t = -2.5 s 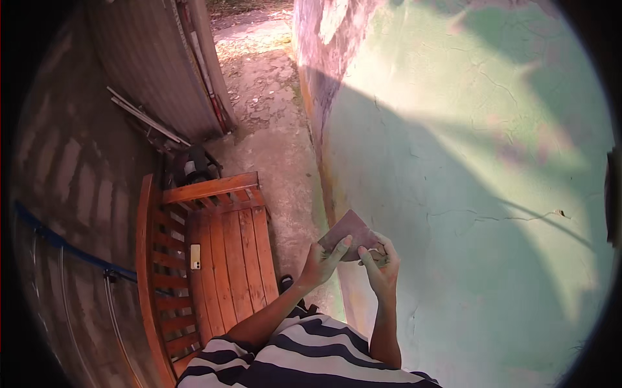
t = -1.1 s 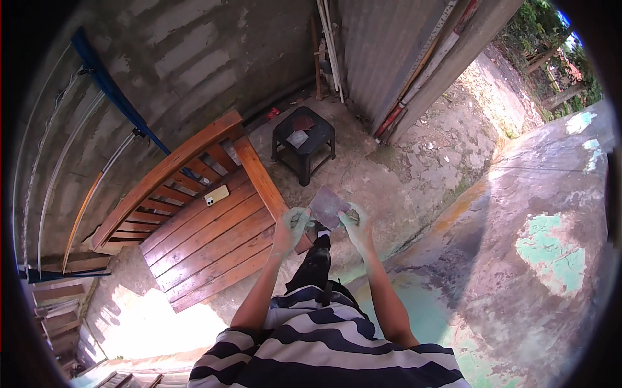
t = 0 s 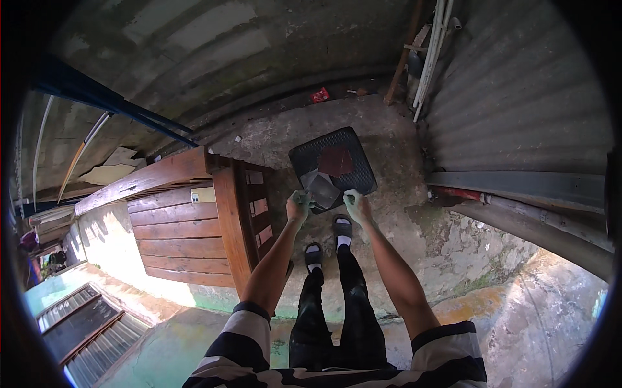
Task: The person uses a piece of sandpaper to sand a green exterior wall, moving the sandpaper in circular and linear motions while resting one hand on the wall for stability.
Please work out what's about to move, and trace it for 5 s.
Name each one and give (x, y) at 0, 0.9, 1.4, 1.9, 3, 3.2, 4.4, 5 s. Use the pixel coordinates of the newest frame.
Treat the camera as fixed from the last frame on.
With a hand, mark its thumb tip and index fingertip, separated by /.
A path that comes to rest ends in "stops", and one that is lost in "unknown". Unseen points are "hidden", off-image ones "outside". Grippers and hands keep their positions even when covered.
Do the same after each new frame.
dark red sandpaper with printed back: (334, 161) (334, 163) (257, 276) (203, 366) (142, 381) (132, 381) outside hidden
left hand: (310, 192)/(310, 193) (308, 247)/(308, 244) (249, 271)/(254, 258) (198, 372)/(194, 362) outside/(149, 382) outside/(142, 384) unknown
right hand: (345, 195)/(347, 191) (341, 167)/(341, 157) (280, 291)/(268, 273) (203, 369)/(200, 363) (141, 382)/(141, 381) (133, 381)/(133, 381) outside unknown

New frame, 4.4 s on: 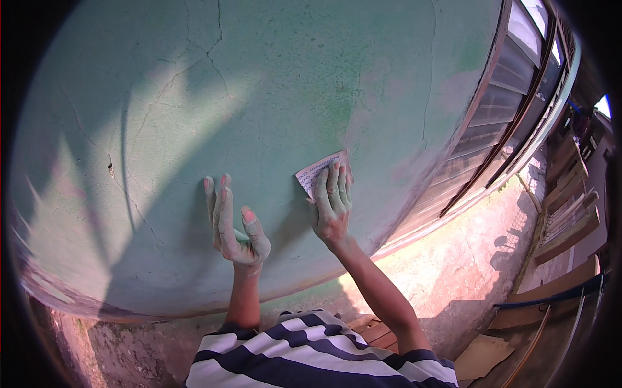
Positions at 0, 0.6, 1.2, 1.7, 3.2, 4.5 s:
dark red sandpaper with printed back: (324, 177) (316, 104) (321, 68) (324, 75) (330, 96) (315, 109)
left hand: (244, 211)/(218, 184) (261, 191)/(222, 166) (263, 180)/(241, 149) (261, 178)/(239, 146) (250, 186)/(237, 157) (336, 198)/(342, 160)
right hand: (308, 195)/(323, 169) (307, 135)/(310, 96) (305, 102)/(315, 60) (308, 107)/(320, 67) (314, 129)/(326, 91) (301, 138)/(310, 100)

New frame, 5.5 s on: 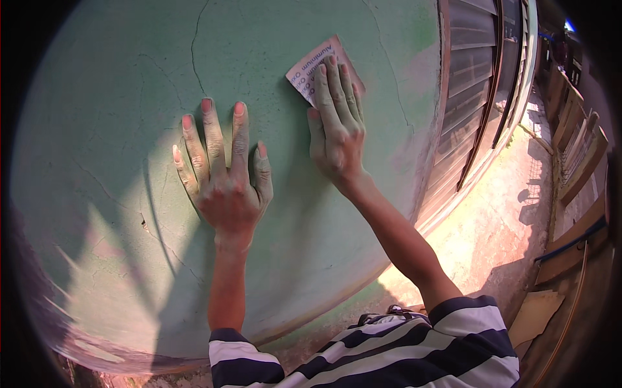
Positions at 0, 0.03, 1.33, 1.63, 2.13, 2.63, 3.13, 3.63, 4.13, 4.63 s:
dark red sandpaper with printed back: (326, 76) (332, 100) (348, 86) (347, 124) (318, 42) (326, 45) (345, 120) (335, 178) (301, 168) (314, 183)
left hand: (256, 144)/(240, 106) (258, 143)/(242, 105) (254, 154)/(238, 118) (248, 171)/(224, 139) (242, 178)/(226, 150) (167, 127)/(156, 98) (167, 87)/(169, 43) (177, 80)/(176, 33) (174, 80)/(174, 33) (179, 79)/(179, 31)
right hand: (312, 98)/(318, 59) (317, 122)/(323, 85) (336, 117)/(340, 83) (337, 148)/(341, 114) (308, 81)/(316, 44) (304, 72)/(327, 40) (317, 128)/(348, 111) (313, 185)/(336, 162) (290, 183)/(302, 151) (305, 194)/(318, 166)

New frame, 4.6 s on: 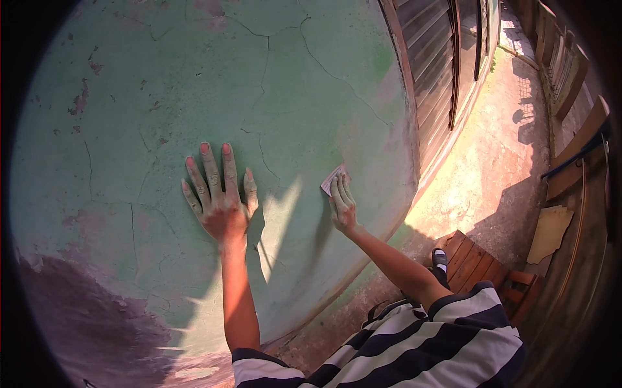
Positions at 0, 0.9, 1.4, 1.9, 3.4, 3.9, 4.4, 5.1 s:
dark red sandpaper with printed back: (335, 182) (323, 113) (332, 119) (351, 154) (336, 154) (338, 96) (359, 41) (382, 90)
left hand: (245, 171)/(228, 143) (244, 172)/(227, 145) (243, 173)/(223, 146) (243, 171)/(223, 146) (245, 170)/(231, 146) (248, 146)/(221, 130) (276, 112)/(248, 94) (279, 104)/(245, 92)
right hand: (331, 191)/(334, 172) (319, 144)/(321, 119) (325, 145)/(333, 119) (340, 166)/(352, 152) (334, 165)/(329, 146) (339, 114)/(337, 89) (361, 66)/(358, 43) (380, 99)/(376, 80)

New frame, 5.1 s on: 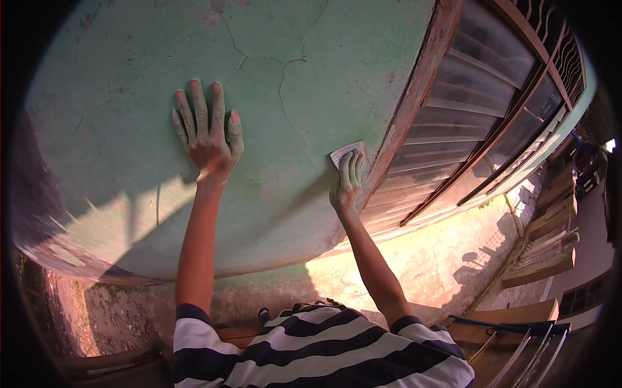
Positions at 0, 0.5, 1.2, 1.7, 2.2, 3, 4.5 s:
dark red sandpaper with printed back: (349, 158) (353, 158) (344, 153) (343, 164) (351, 163) (370, 123) (355, 152)
right hand: (341, 164)/(351, 147) (343, 164)/(355, 146) (336, 166)/(343, 148) (334, 172)/(344, 155) (341, 169)/(353, 152) (351, 141)/(366, 122) (342, 163)/(356, 145)

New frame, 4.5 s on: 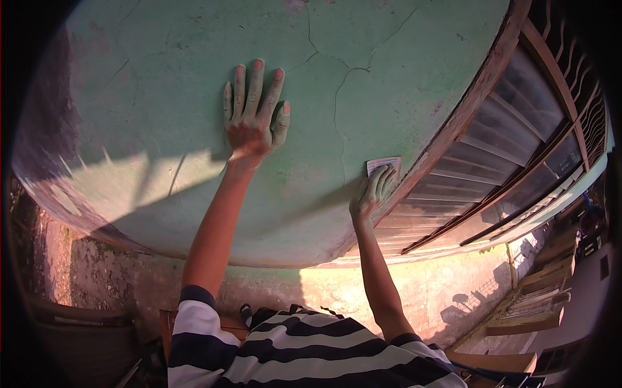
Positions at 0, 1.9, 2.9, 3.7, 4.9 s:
dark red sandpaper with printed back: (384, 172) (409, 152) (403, 149) (405, 150) (369, 141)
right hand: (369, 179)/(386, 165) (388, 161)/(406, 148) (383, 159)/(403, 145) (385, 159)/(407, 150) (347, 155)/(373, 147)

